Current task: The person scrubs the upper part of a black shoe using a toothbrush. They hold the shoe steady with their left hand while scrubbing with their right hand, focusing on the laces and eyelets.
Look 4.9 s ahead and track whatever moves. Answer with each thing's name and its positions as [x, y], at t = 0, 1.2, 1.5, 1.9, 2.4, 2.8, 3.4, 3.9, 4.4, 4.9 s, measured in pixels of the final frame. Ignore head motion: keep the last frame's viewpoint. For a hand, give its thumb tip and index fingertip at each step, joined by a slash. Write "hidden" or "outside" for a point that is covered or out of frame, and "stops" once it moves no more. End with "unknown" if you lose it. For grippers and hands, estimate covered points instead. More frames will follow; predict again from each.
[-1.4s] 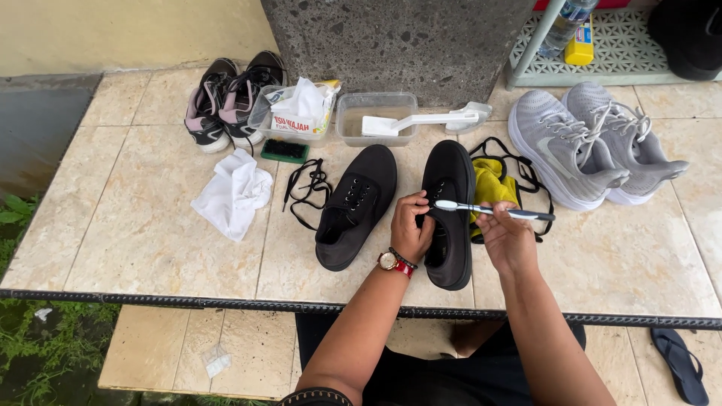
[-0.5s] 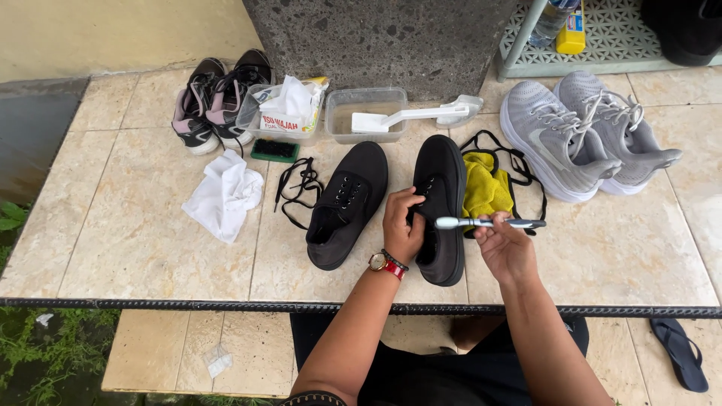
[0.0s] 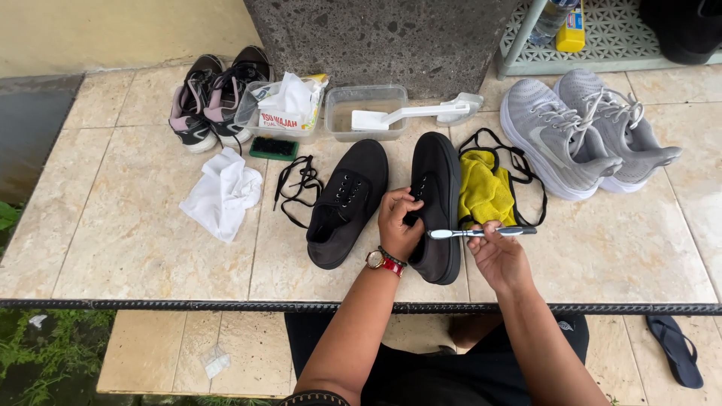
white and dark blue toothbrush: [483, 232] [485, 220] [481, 216] [487, 215] [493, 221] [488, 234] [485, 226] [481, 228] [476, 213] [489, 238]
left hand: [420, 210]/[421, 207] [424, 206]/[420, 208] [424, 207]/[420, 208] [420, 208]/[420, 204] [441, 256]/[423, 222] [426, 246]/[421, 224] [444, 271]/[418, 232] [445, 259]/[418, 216] [440, 262]/[414, 227] [447, 263]/[425, 233]
right hand: [488, 227]/[488, 228] [489, 216]/[489, 212] [484, 213]/[485, 210] [493, 210]/[493, 207] [498, 215]/[498, 214] [492, 228]/[493, 225] [492, 220]/[493, 219] [487, 223]/[488, 224] [481, 208]/[479, 207] [495, 234]/[493, 234]

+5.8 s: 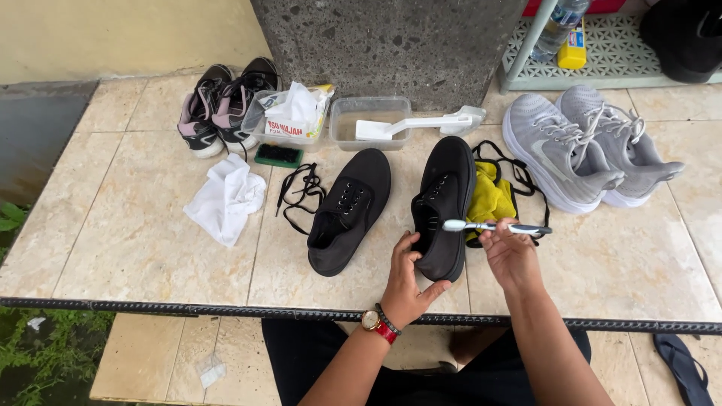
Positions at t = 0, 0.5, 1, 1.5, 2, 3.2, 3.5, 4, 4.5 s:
white and dark blue toothbrush: [498, 228] [497, 231] [487, 239] [491, 219] [485, 218] [483, 197] [487, 198] [489, 194] [477, 211]
right hand: [502, 224]/[502, 225] [501, 228]/[502, 230] [492, 235]/[494, 235] [492, 218]/[493, 216] [487, 215]/[489, 211] [483, 199]/[482, 192] [490, 197]/[486, 191] [490, 192]/[488, 187] [474, 212]/[475, 206]

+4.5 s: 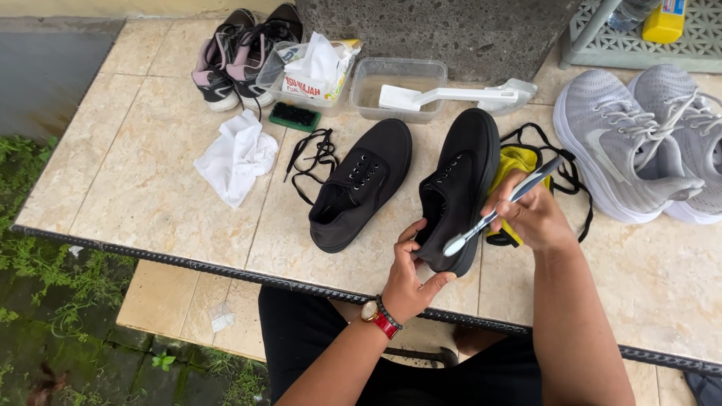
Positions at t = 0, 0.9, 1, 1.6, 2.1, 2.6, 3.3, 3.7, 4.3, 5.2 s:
white and dark blue toothbrush: [502, 206] [495, 209] [507, 195] [516, 196] [502, 207] [519, 179] [525, 168] [528, 171] [531, 178] [508, 188]
right hand: [498, 207]/[501, 200] [493, 209]/[496, 202] [504, 195]/[507, 191] [526, 191]/[526, 185] [506, 201]/[508, 197] [529, 177]/[527, 175] [546, 168]/[530, 163] [546, 169]/[530, 168] [543, 173]/[524, 176] [520, 179]/[507, 185]

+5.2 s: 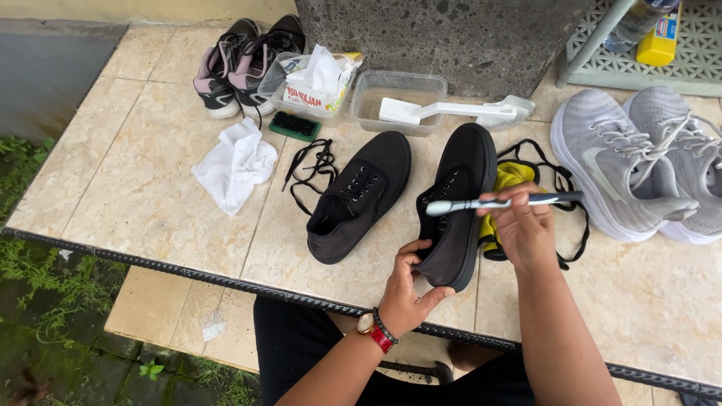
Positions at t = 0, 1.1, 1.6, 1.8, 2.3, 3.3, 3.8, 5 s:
white and dark blue toothbrush: [505, 203] [532, 188] [527, 192] [521, 196] [527, 187] [522, 193] [529, 191] [507, 203]
right hand: [517, 194]/[504, 201] [545, 184]/[533, 186] [541, 186]/[531, 191] [538, 188]/[526, 193] [545, 185]/[531, 185] [534, 188]/[523, 192] [541, 182]/[539, 188] [517, 200]/[512, 200]

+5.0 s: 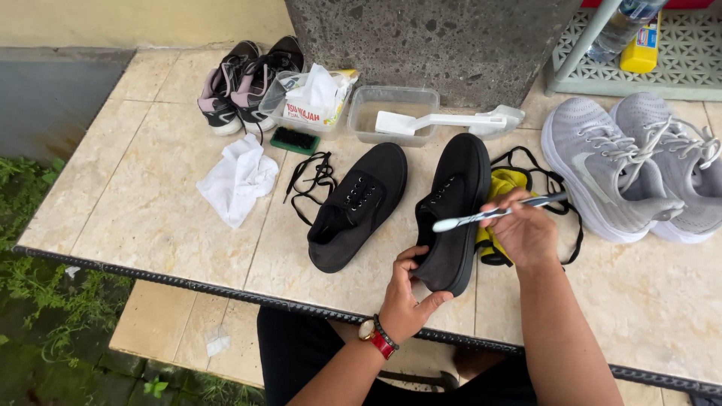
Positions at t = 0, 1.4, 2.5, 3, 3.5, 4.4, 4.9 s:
white and dark blue toothbrush: [500, 211] [517, 194] [504, 203] [512, 202] [513, 205] [506, 207] [495, 211]
right hand: [510, 207]/[505, 208] [533, 194]/[523, 192] [515, 198]/[508, 202] [523, 196]/[517, 201] [521, 201]/[511, 203] [517, 199]/[509, 205] [507, 204]/[497, 206]

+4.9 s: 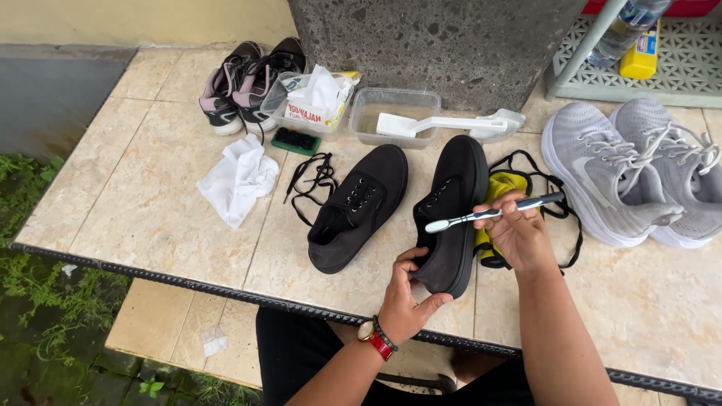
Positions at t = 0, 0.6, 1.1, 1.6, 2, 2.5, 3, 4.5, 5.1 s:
white and dark blue toothbrush: [495, 212] [507, 201] [515, 197] [519, 196] [520, 203] [522, 202] [523, 200] [522, 204] [525, 195]
right hand: [507, 205]/[498, 207] [524, 198]/[515, 201] [533, 195]/[525, 196] [533, 190]/[528, 195] [531, 191]/[528, 197] [536, 187]/[529, 195] [536, 189]/[532, 195] [535, 189]/[530, 198] [542, 188]/[536, 193]

